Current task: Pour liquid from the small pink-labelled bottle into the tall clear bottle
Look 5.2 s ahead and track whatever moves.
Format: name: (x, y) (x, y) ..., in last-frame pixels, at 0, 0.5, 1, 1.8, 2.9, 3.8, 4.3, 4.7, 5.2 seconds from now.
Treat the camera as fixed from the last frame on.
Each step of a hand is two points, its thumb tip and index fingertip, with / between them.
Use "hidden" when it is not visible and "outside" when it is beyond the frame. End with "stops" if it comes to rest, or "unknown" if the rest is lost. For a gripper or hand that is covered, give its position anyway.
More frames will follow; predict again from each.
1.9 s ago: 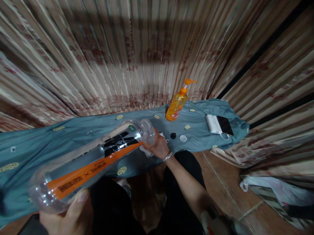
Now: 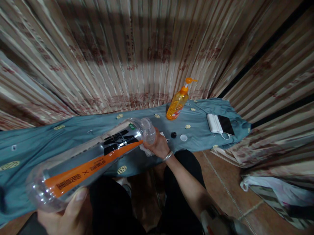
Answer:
left hand: (87, 184)/(68, 178) (89, 183)/(73, 177) (90, 182)/(70, 176) (87, 182)/(75, 175) (89, 182)/(67, 175) stops

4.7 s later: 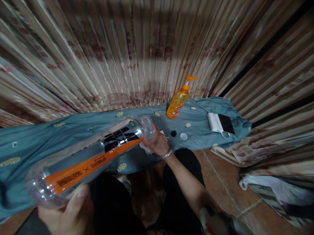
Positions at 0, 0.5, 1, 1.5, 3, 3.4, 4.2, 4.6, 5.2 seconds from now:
tall clear bottle with orange and black label: (91, 160) (92, 160) (92, 160) (92, 160) (94, 161) (95, 160) (99, 159) stops
left hand: (90, 179)/(63, 170) (90, 178)/(65, 170) (91, 178)/(69, 172) (91, 180)/(70, 175) (89, 182)/(58, 171) (90, 180)/(73, 168) (94, 178)/(73, 166) (94, 180)/(74, 169) (92, 179)/(71, 168)

